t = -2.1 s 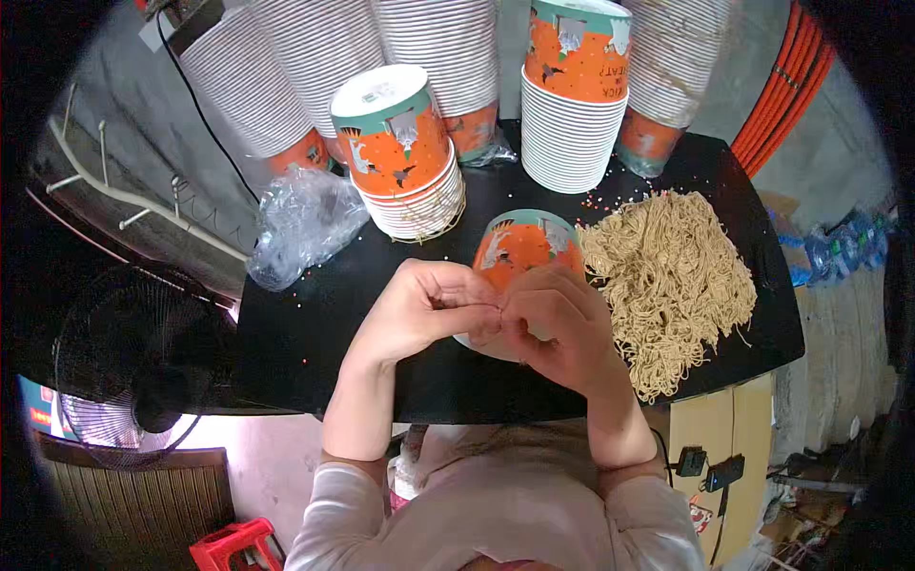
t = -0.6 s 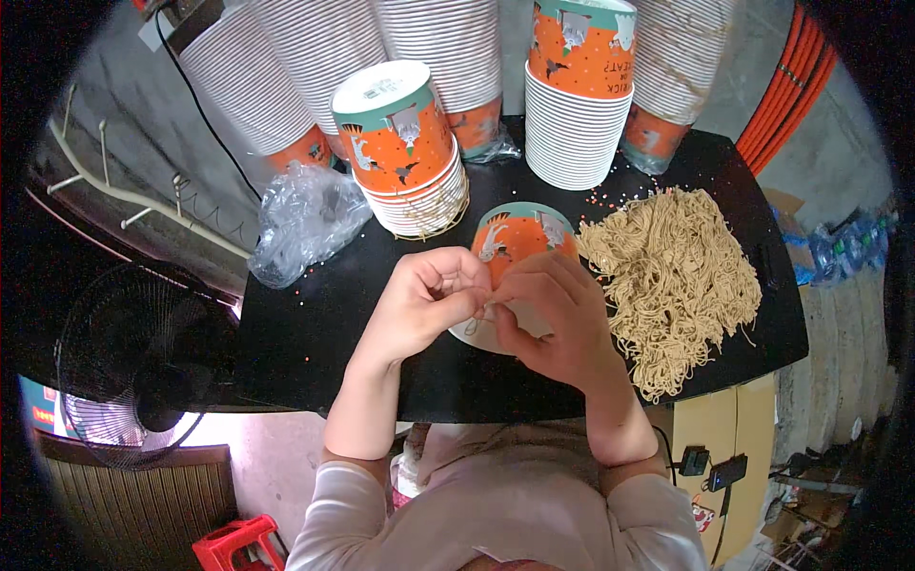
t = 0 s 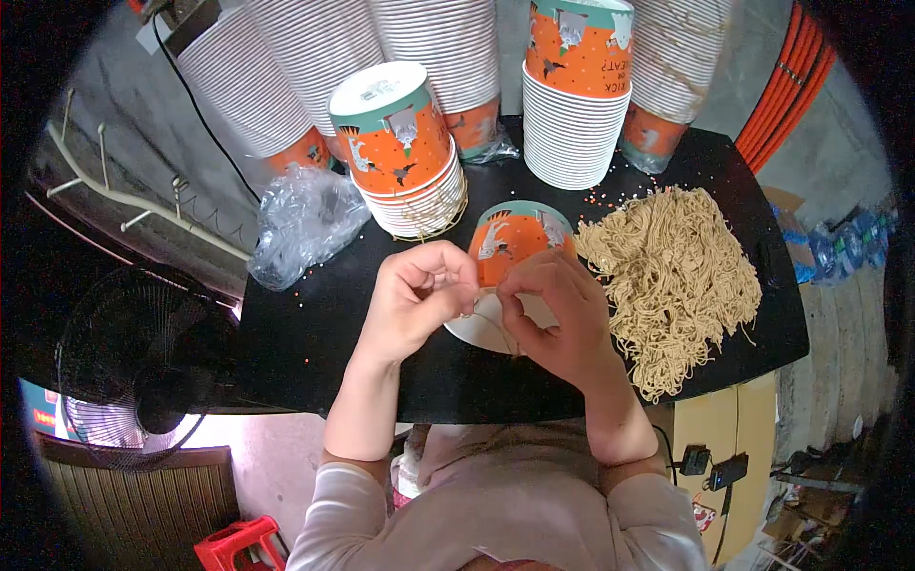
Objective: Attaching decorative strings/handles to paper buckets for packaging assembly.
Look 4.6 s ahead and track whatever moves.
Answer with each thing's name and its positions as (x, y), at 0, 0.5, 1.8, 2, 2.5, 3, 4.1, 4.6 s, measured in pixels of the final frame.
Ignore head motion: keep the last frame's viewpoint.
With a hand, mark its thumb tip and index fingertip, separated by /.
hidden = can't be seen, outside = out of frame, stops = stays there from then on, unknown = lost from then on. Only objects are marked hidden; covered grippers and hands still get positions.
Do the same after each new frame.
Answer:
orange Halloween paper bucket: (518, 263) (518, 259) (512, 265) (513, 264) (507, 266) (503, 263) (512, 266) (520, 300)
tan twine string: (486, 295) (501, 285) (490, 300) (492, 296) (481, 292) (481, 301) (487, 298) (500, 271)
left hand: (468, 293)/(470, 284) (492, 289)/(490, 272) (480, 299)/(481, 287) (489, 301)/(481, 281) (477, 294)/(462, 280) (481, 283)/(470, 268) (481, 283)/(467, 263) (470, 266)/(458, 227)
right hand: (504, 300)/(512, 288) (510, 291)/(522, 280) (511, 308)/(520, 289) (508, 299)/(516, 278) (508, 300)/(517, 286) (499, 297)/(503, 273) (502, 301)/(509, 293) (527, 286)/(534, 276)

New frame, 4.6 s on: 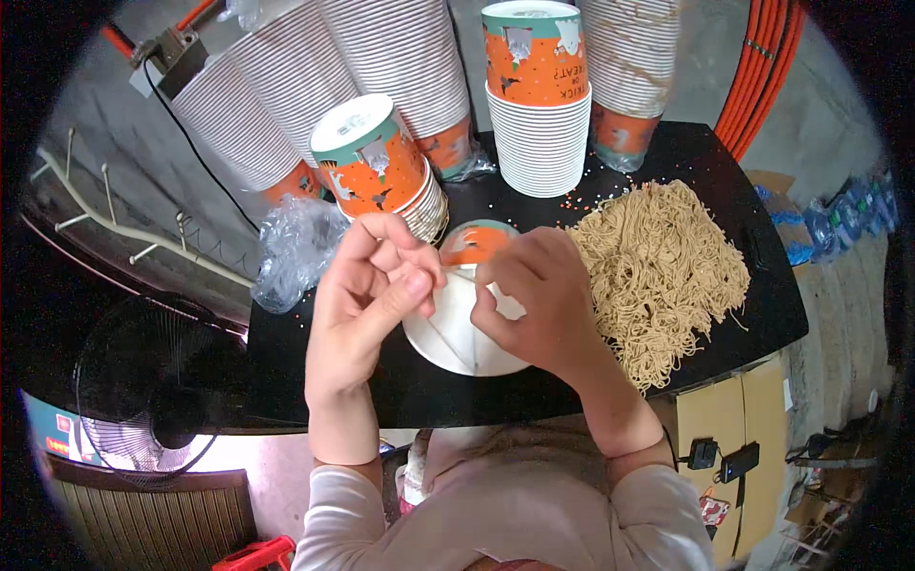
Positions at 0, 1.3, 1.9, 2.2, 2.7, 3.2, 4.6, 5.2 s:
orange Halloween paper bucket: (469, 300) (412, 303) (472, 138) (404, 62) (321, 120) (348, 143) stops
orange Halloween paper bucket: (535, 54) (535, 54) (535, 54) (535, 54) (535, 54) (526, 52) outside (395, 189)
tan twine string: (455, 277) (359, 365) (487, 297) hidden hidden hidden hidden hidden
left hand: (419, 274)/(410, 243) (291, 417)/(287, 390) (502, 450)/(520, 388) (436, 386)/(428, 292) (343, 329)/(315, 249) (341, 352)/(316, 259) (370, 337)/(345, 244) (328, 236)/(319, 171)
right hand: (489, 290)/(491, 280) (547, 290)/(452, 321) (567, 127)/(533, 119) (478, 62)/(498, 3) (354, 116)/(353, 49) (463, 38)/(509, 7) unknown

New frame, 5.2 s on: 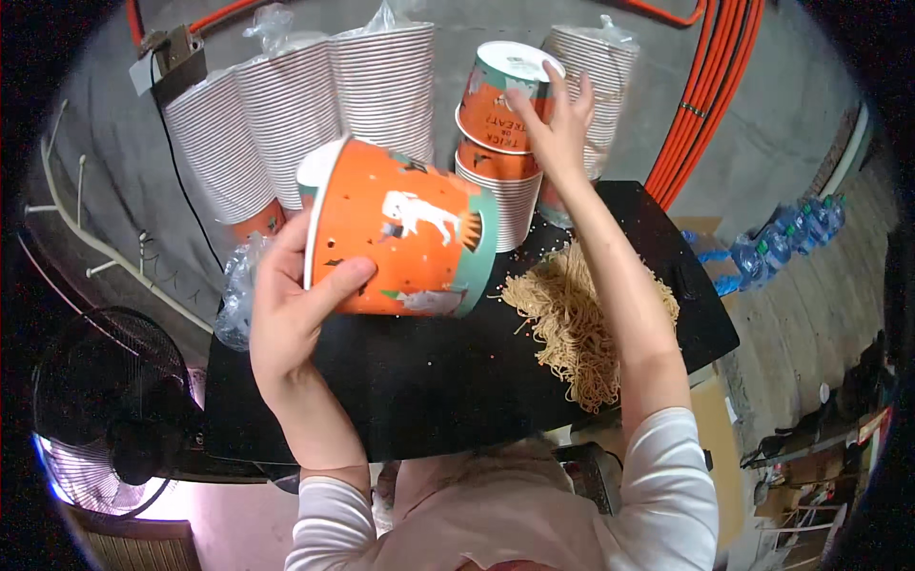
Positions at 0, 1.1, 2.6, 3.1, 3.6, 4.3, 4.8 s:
orange Halloween paper bucket: (400, 231) (429, 308) (445, 277) (448, 269) (452, 247) (437, 227) (436, 226)
orange Halloween paper bucket: (508, 98) (505, 126) stops
tan twine string: hidden (506, 274) (432, 232) (433, 235) (445, 229) (452, 226) (429, 219)
left hand: (366, 261)/(354, 205) (419, 282)/(405, 269) (417, 226)/(419, 233) (417, 224)/(422, 235) (423, 249)/(422, 194) (432, 247)/(433, 203) (424, 237)/(426, 210)
right hand: (516, 97)/(556, 69) (502, 291)/(506, 290) (446, 239)/(450, 226) (443, 247)/(451, 229) (462, 235)/(465, 220) (468, 230)/(470, 221) (457, 239)/(459, 230)

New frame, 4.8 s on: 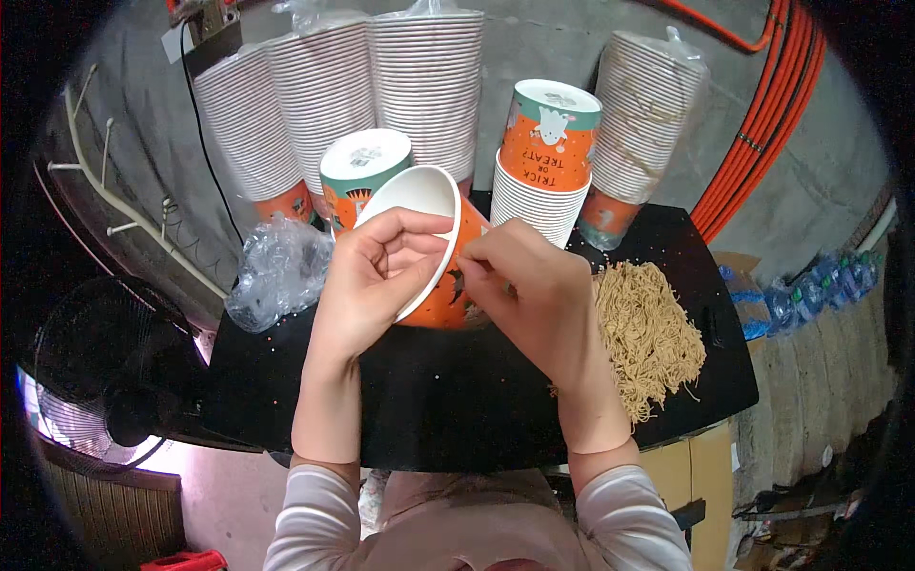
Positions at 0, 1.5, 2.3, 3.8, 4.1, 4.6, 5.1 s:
orange Halloween paper bucket: (445, 261) (456, 343) (467, 368) (467, 364) (459, 364) (453, 335) (460, 345)
tan twine string: (448, 237) (449, 262) (447, 280) (453, 281) (455, 271) (460, 254) (450, 272)
left hand: (440, 257)/(447, 225) (449, 287)/(445, 253) (451, 303)/(450, 290) (442, 280)/(451, 272) (453, 274)/(449, 251) (446, 253)/(450, 244) (438, 274)/(438, 272)
right hand: (476, 265)/(479, 256) (448, 283)/(459, 263) (448, 289)/(457, 268) (471, 269)/(480, 255) (467, 268)/(470, 255) (469, 257)/(474, 243) (459, 276)/(463, 265)

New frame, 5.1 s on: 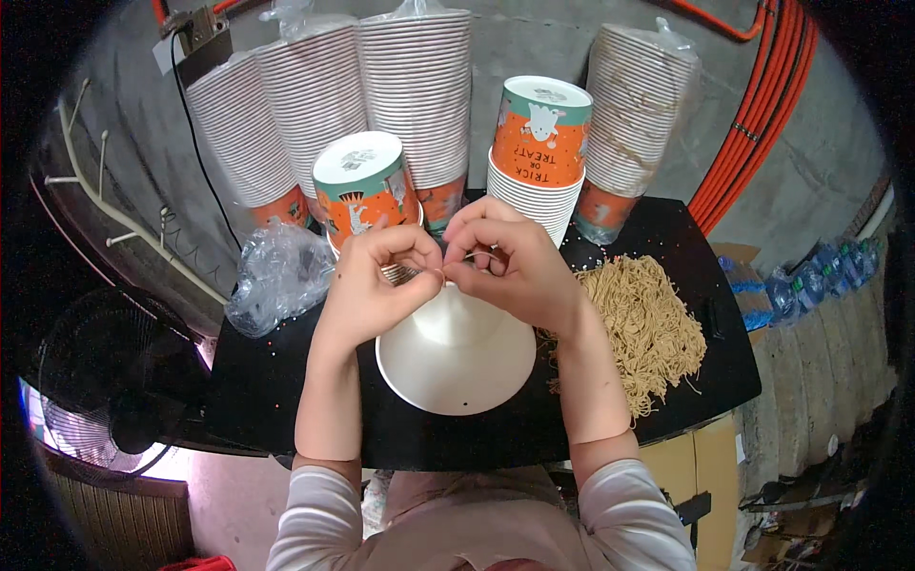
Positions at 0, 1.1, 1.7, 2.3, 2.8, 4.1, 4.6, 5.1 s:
orange Halloween paper bucket: (456, 344) (426, 343) (417, 340) (417, 340) (422, 340) (446, 344) (454, 324) (456, 316)
tan twine string: (443, 271) (417, 273) (418, 274) (420, 273) (422, 275) (443, 265) stops
left hand: (432, 274)/(432, 272) (408, 267)/(413, 272) (411, 268)/(415, 271) (410, 266)/(414, 273) (415, 270)/(419, 274) (435, 281)/(436, 270) (443, 270)/(443, 249) (439, 278)/(438, 271)
right hand: (453, 275)/(456, 265) (425, 273)/(435, 267) (427, 277)/(430, 265) (429, 283)/(430, 272) (429, 279)/(434, 270) (446, 255)/(452, 242) (440, 255)/(445, 243) (464, 257)/(462, 244)

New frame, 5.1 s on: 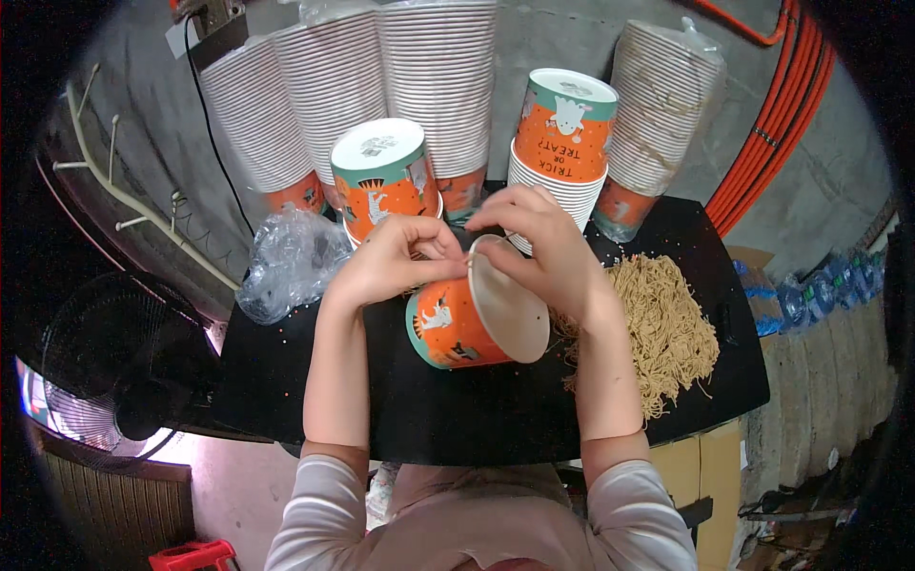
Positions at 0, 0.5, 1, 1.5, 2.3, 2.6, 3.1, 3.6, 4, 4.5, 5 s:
orange Halloween paper bucket: (476, 310) (487, 314) (509, 306) (503, 313) (509, 333) (508, 328) (506, 329) (501, 328) (495, 333) (498, 329) (487, 342)
tan twine string: (469, 257) (480, 263) (476, 244) (536, 265) (534, 267) (534, 268) (538, 280) (509, 266) (458, 260) (490, 255) (481, 250)
left hand: (459, 270)/(458, 263) (476, 278)/(467, 257) (487, 299)/(483, 250) (461, 316)/(478, 269) (478, 347)/(472, 293) (479, 349)/(465, 298) (475, 341)/(460, 296) (474, 326)/(447, 292) (482, 295)/(484, 272) (485, 290)/(481, 273) (480, 256)/(471, 246)
right hand: (487, 250)/(485, 236) (490, 256)/(477, 241) (475, 214)/(457, 224) (518, 233)/(514, 234) (489, 279)/(494, 271) (531, 271)/(538, 267) (540, 304)/(556, 287) (522, 274)/(532, 261) (470, 262)/(472, 255) (491, 227)/(494, 222) (483, 228)/(490, 229)

